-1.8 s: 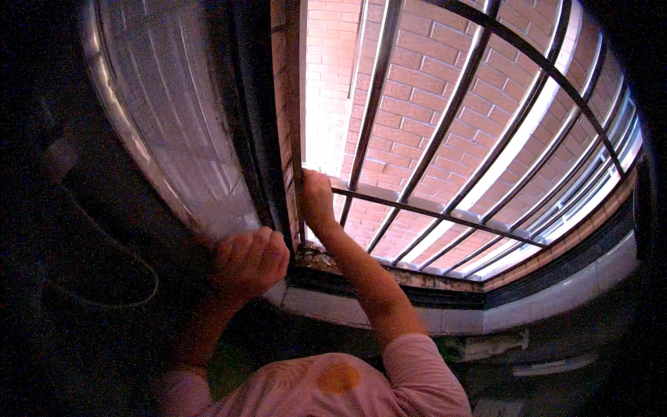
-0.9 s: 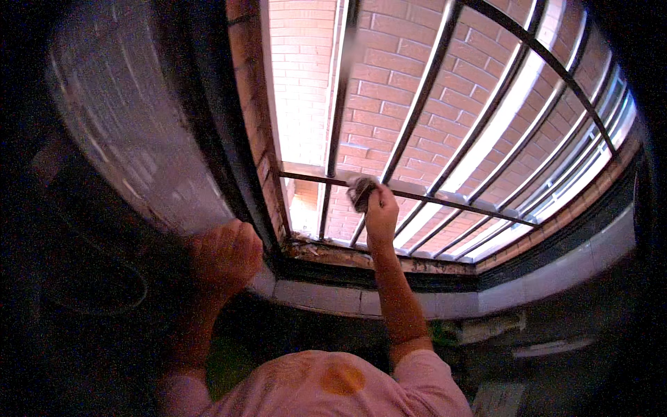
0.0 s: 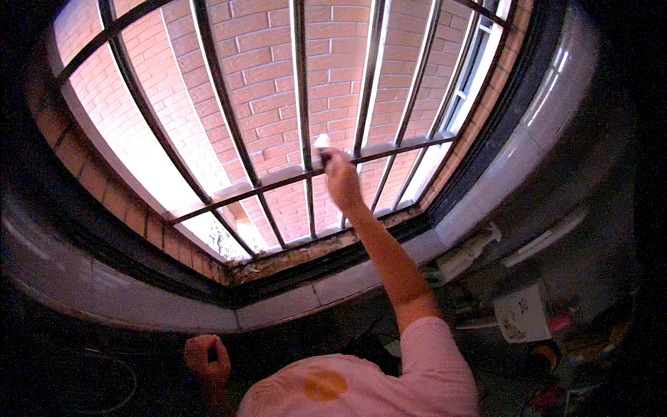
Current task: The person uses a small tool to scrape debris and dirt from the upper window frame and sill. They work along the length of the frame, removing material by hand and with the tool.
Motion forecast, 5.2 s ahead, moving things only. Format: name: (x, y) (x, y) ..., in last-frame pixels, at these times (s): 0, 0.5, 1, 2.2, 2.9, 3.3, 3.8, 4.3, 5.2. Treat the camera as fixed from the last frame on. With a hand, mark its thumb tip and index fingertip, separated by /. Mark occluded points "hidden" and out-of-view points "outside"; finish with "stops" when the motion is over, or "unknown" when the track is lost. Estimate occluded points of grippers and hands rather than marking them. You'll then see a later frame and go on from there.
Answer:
dirty grey cleaning wipe: (324, 151) (316, 180) (211, 210) (297, 302) (336, 233) (308, 251) (313, 250) (272, 264) (308, 250)
left hand: (217, 340)/(215, 341) (220, 348)/(217, 348) (226, 364)/(224, 364) (288, 304)/(294, 300) (296, 323)/(297, 320) (277, 349)/(278, 347) (269, 361)/(270, 359) (259, 366)/(260, 364) (258, 364)/(259, 363)
right hand: (332, 161)/(328, 151) (321, 182)/(318, 173) (218, 219)/(208, 210) (295, 307)/(296, 294) (336, 232)/(338, 227) (312, 250)/(314, 251) (318, 249)/(318, 246) (274, 264)/(277, 265) (308, 250)/(310, 249)

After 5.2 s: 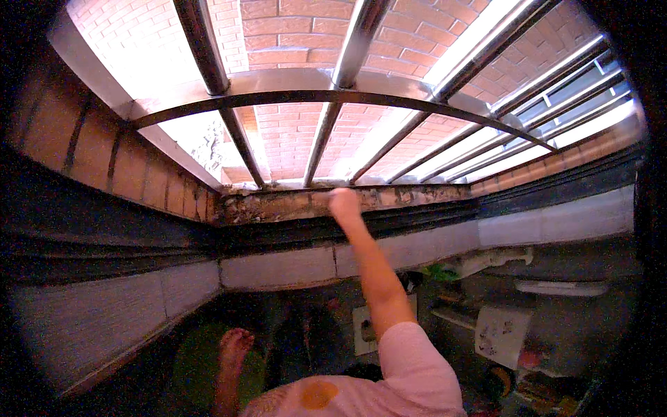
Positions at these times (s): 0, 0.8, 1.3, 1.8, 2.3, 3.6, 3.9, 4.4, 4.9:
dirty grey cleaning wipe: (332, 196) (276, 194) (302, 195) (238, 185) (236, 166) (236, 210) (230, 204) (225, 203) (228, 213)
right hand: (334, 196)/(335, 195) (280, 198)/(279, 193) (309, 193)/(307, 189) (245, 193)/(245, 190) (230, 175)/(232, 173) (245, 217)/(239, 215) (234, 213)/(231, 209) (229, 202)/(230, 199) (234, 213)/(234, 209)

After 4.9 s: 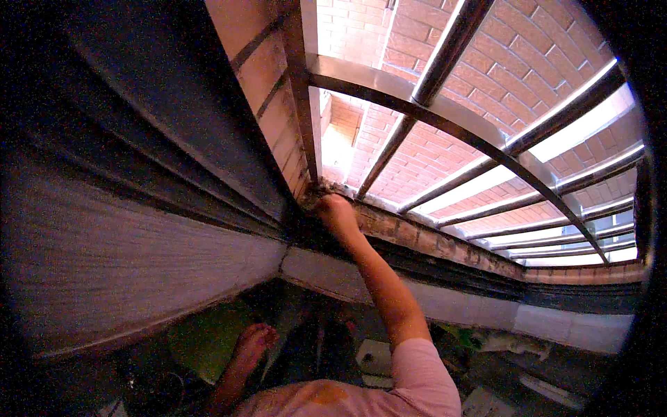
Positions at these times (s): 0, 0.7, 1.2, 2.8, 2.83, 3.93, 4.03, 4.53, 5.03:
dirty grey cleaning wipe: (316, 204) (348, 206) hidden (317, 200) (321, 196) (331, 202) (332, 190) (348, 208) (312, 196)
right hand: (322, 207)/(323, 204) (352, 208)/(356, 207) (342, 208)/(348, 206) (315, 203)/(313, 200) (316, 200)/(315, 197) (335, 199)/(338, 197) (331, 195)/(333, 194) (350, 208)/(349, 204) (315, 202)/(309, 196)

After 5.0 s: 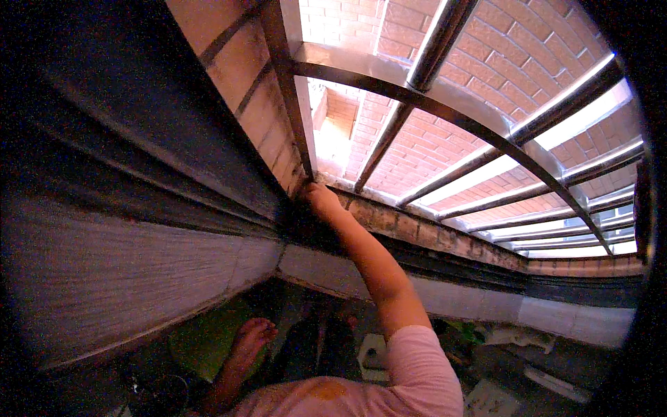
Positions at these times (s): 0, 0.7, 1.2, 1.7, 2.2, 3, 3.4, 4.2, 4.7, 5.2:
dirty grey cleaning wipe: (306, 192) (326, 204) (351, 211) (337, 196) (345, 209) (305, 196) (330, 195) (350, 208) (340, 202) (359, 207)
left hand: (261, 326)/(265, 324) (260, 324)/(263, 321) (263, 323)/(267, 321) (254, 324)/(258, 321) (256, 324)/(260, 321) (260, 322)/(263, 319) (255, 324)/(257, 321) (259, 321)/(262, 320) (265, 321)/(268, 319) (314, 206)/(316, 198)
right hand: (310, 198)/(303, 192) (333, 208)/(325, 205) (359, 212)/(358, 208) (341, 200)/(339, 197) (347, 214)/(343, 205) (317, 207)/(307, 202) (326, 205)/(322, 200) (349, 213)/(354, 212) (336, 206)/(344, 201) (360, 209)/(365, 203)

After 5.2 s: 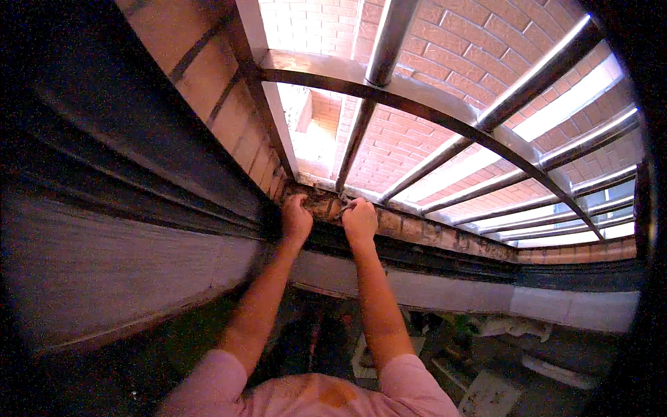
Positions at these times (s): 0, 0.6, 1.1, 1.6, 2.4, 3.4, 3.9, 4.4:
dirty grey cleaning wipe: (347, 206) (327, 202) (325, 207) (322, 199) (326, 209) (335, 210) (329, 206) (323, 204)
left hand: (303, 207)/(304, 198) (311, 200)/(313, 188) (307, 205)/(310, 194) (310, 204)/(311, 198) (317, 209)/(302, 195) (314, 206)/(311, 203) (316, 201)/(310, 200) (311, 199)/(304, 200)
right hand: (348, 208)/(353, 202) (332, 203)/(338, 201) (330, 208)/(329, 201) (330, 203)/(327, 197) (332, 205)/(329, 200) (341, 211)/(338, 208) (330, 208)/(336, 208) (326, 211)/(326, 205)

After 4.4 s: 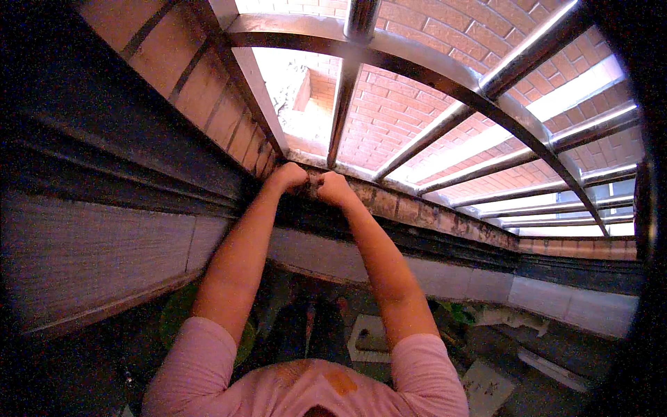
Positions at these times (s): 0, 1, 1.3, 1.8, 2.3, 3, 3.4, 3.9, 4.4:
dirty grey cleaning wipe: (315, 182) (331, 179) (334, 180) (331, 186) (333, 173) (361, 182) (372, 185) (397, 203) (424, 201)
left hand: (303, 177)/(295, 179) (311, 164)/(312, 166) (313, 158)/(317, 160) (313, 165)/(313, 166) (315, 162)/(316, 161) (343, 182)/(342, 182) (309, 168)/(309, 163) (317, 183)/(318, 177) (375, 197)/(372, 186)
right hand: (317, 189)/(317, 184) (351, 181)/(352, 179) (354, 183)/(357, 178) (337, 188)/(343, 180) (342, 182)/(347, 173) (375, 171)/(368, 165) (403, 182)/(396, 177) (430, 193)/(424, 188) (459, 185)/(450, 180)

